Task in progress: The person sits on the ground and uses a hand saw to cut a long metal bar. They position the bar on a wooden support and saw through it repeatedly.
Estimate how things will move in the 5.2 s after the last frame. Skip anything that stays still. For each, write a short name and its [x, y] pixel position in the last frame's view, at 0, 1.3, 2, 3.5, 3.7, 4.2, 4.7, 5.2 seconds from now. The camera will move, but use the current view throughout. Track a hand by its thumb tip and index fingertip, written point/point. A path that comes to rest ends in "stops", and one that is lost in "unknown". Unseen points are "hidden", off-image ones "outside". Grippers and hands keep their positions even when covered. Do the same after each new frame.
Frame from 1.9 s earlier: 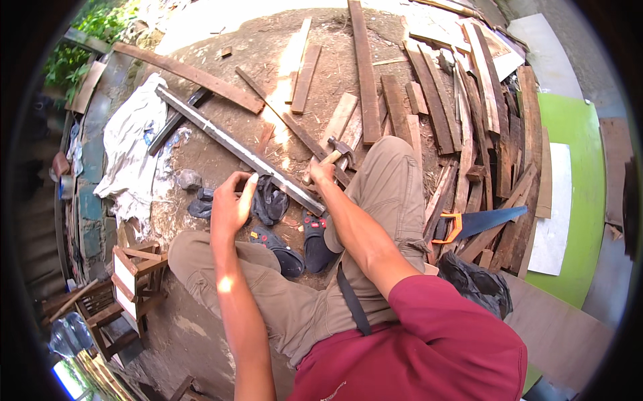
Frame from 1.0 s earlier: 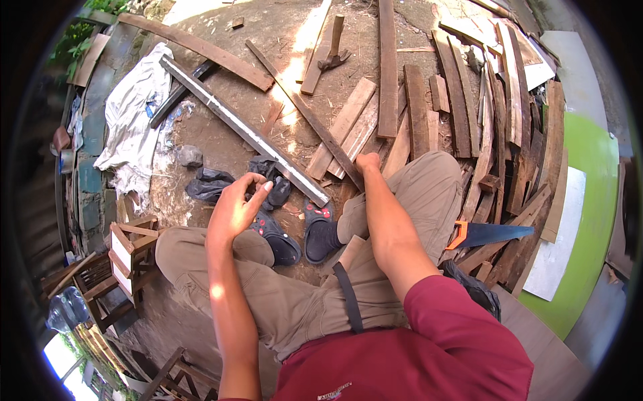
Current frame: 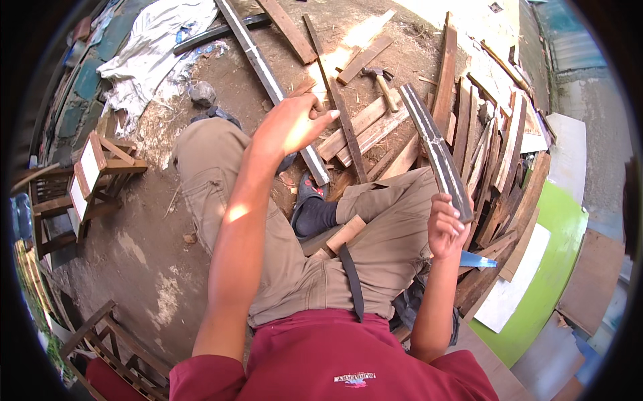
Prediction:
short beam with white-striped grey face: [436, 150] [369, 195] [324, 212] [402, 127] stops
long thin dark wooden strip: [337, 98] [337, 98] [337, 98] [337, 98] [345, 82] [343, 99] stops
long brown plank: [445, 75] [445, 75] [445, 75] [445, 75] [445, 75] [445, 75] [477, 126] [457, 103]
short dark brown plank: [431, 125] [431, 125] [431, 125] [431, 125] [431, 125] [431, 125] [430, 153] [416, 153]
left hand: [338, 115]/[319, 110] [352, 180]/[358, 185] [318, 186]/[330, 195] [302, 163]/[307, 169] [296, 164]/[298, 168] [277, 155]/[278, 155] [264, 164]/[264, 163] [260, 168]/[259, 167]
right hand: [468, 191]/[451, 196] [355, 222]/[382, 199] [330, 239]/[341, 204] [356, 129]/[362, 134] [358, 116]/[362, 118] [421, 164]/[436, 171] [428, 172]/[415, 171] [391, 189]/[406, 191]

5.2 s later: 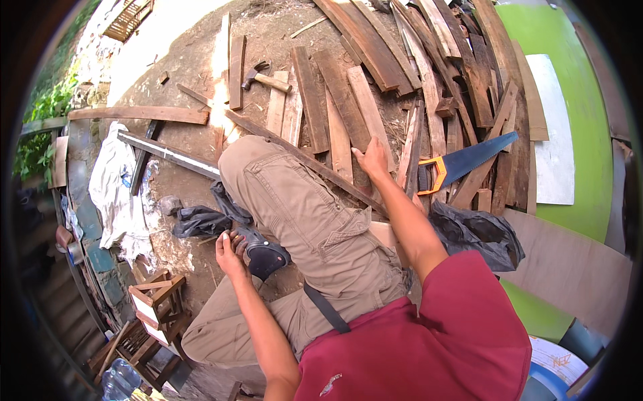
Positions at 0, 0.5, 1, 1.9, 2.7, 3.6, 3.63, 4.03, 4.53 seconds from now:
reddish-brown wooden beam: [370, 115] [375, 111] [385, 108] [299, 191] [287, 214] [281, 209] [284, 209] [303, 188] [309, 196]
short dark brown plank: [344, 100] [332, 93] stops
left hand: [224, 234]/[227, 231] [224, 236]/[227, 232] [229, 216]/[234, 212] [272, 191]/[286, 182] [287, 195]/[294, 192] [279, 198]/[294, 191] [283, 197]/[295, 189] [287, 204]/[296, 185] [298, 185]/[307, 180]
right hand: [355, 148]/[372, 137] [380, 154]/[393, 146] [414, 151]/[406, 143] [301, 226]/[283, 213] [272, 267]/[267, 257] [253, 238]/[257, 235] [255, 235]/[258, 232] [249, 200]/[254, 201] [250, 231]/[252, 231]

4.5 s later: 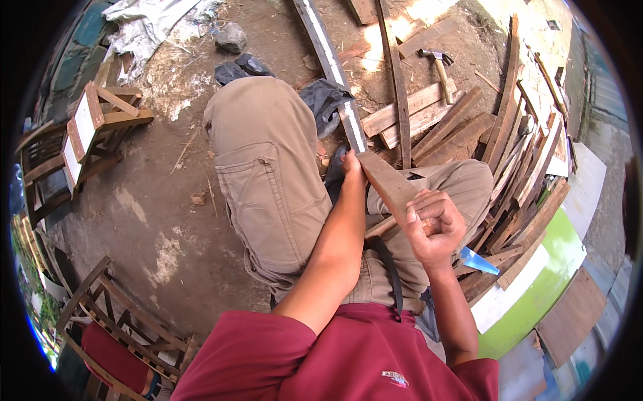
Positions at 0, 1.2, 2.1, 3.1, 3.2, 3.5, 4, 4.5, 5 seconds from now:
long grey bar with white stripe: [330, 62] [330, 62] [338, 65] [302, 50] [296, 56] [292, 51] [279, 56] [271, 63] [278, 66]
reddish-brown wooden beam: [392, 187] [383, 183] [424, 174] [462, 81] [464, 88] [483, 106] [475, 90] [467, 94] [466, 101]
left hand: [350, 148]/[357, 150] [345, 149]/[354, 149] [356, 139]/[341, 139] [289, 127]/[312, 118] [294, 124]/[316, 115] [300, 112]/[319, 109] [302, 116]/[326, 113] [305, 123]/[334, 120] [316, 126]/[334, 123]
right hand: [410, 209]/[419, 215] [400, 202]/[412, 206] [468, 170]/[470, 180] [582, 168]/[523, 65] [561, 152]/[505, 79] [587, 159]/[536, 103] [579, 134]/[519, 88] [564, 130]/[508, 80] [553, 140]/[499, 95]

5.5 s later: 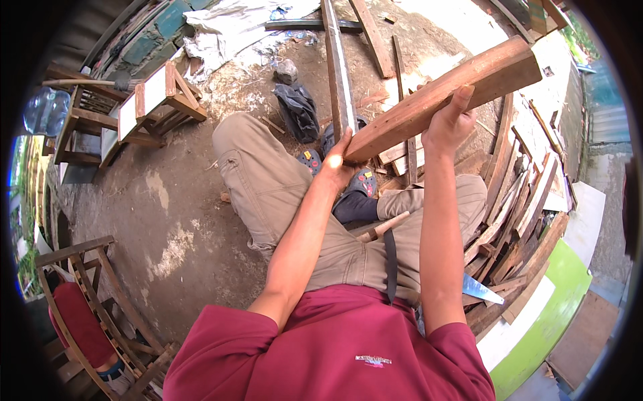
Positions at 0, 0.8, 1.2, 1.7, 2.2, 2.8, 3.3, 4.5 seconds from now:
reddish-brown wooden beam: [440, 100] [429, 101] [429, 100] [428, 99] [429, 113] [432, 119] [431, 111] [428, 108]
left hand: [345, 127]/[360, 133] [340, 135]/[353, 140] [337, 137]/[351, 142] [336, 141]/[350, 144] [341, 141]/[355, 146] [344, 140]/[359, 147] [336, 134]/[363, 141] [345, 144]/[358, 148]
right hand: [466, 87]/[446, 87] [436, 94]/[427, 86] [420, 102]/[416, 90] [451, 116]/[420, 86] [364, 138]/[379, 123] [370, 137]/[381, 131] [369, 131]/[384, 126] [379, 137]/[393, 118]

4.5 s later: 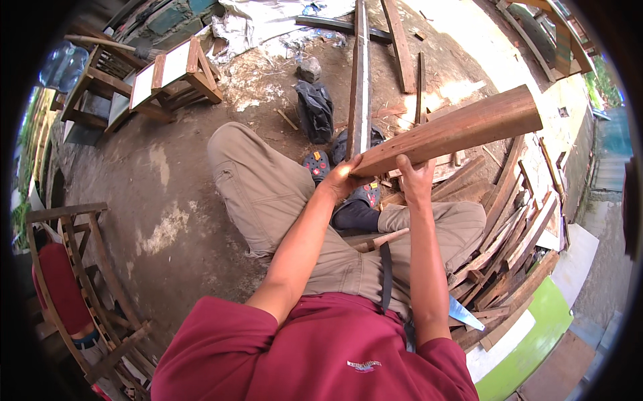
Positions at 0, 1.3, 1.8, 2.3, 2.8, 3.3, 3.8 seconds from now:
long grey bar with white stripe: [361, 75] [347, 83] [341, 87] [334, 103] [327, 118] [332, 114] [339, 100]
reddish-brown wooden beam: [447, 132] [399, 172] [375, 194] [336, 234] [275, 256] [310, 240] [379, 207]
left hand: [359, 153]/[369, 158] [314, 161]/[332, 158] [308, 170]/[328, 168] [303, 183]/[319, 181] [302, 184]/[318, 186] [309, 179]/[327, 182] [316, 179]/[333, 176]
right hand: [397, 153]/[413, 137] [341, 180]/[350, 165] [325, 186]/[338, 171] [318, 201]/[332, 174] [340, 205]/[342, 178] [340, 170]/[313, 197] [344, 169]/[330, 183]

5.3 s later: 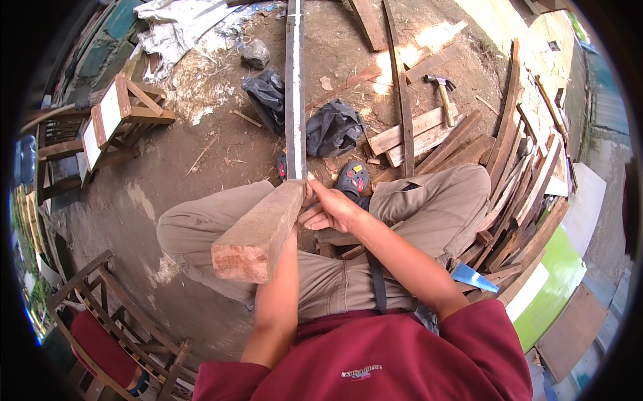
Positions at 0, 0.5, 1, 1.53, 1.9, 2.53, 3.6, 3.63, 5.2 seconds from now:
long grey bar with white stripe: [295, 85] [294, 89] [292, 93] [297, 103] [301, 99] [302, 95] [303, 100] [303, 100] [289, 63]
reddish-brown wooden beam: [263, 229] [253, 238] [257, 261] [270, 270] [296, 266] [310, 264] [307, 270] [307, 270] [295, 178]
left hand: [282, 184]/[296, 178] [282, 183]/[298, 178] [279, 187]/[302, 184] [283, 189]/[304, 185] [283, 189]/[303, 182] [282, 190]/[301, 181] [286, 192]/[303, 181] [287, 192]/[303, 181] [272, 170]/[285, 157]
right hand: [310, 178]/[302, 205] [398, 138]/[401, 145] [363, 127]/[363, 126] [374, 122]/[376, 117] [310, 160]/[308, 156] [310, 170]/[305, 166] [334, 177]/[329, 177] [331, 176]/[326, 176] [277, 226]/[270, 188]

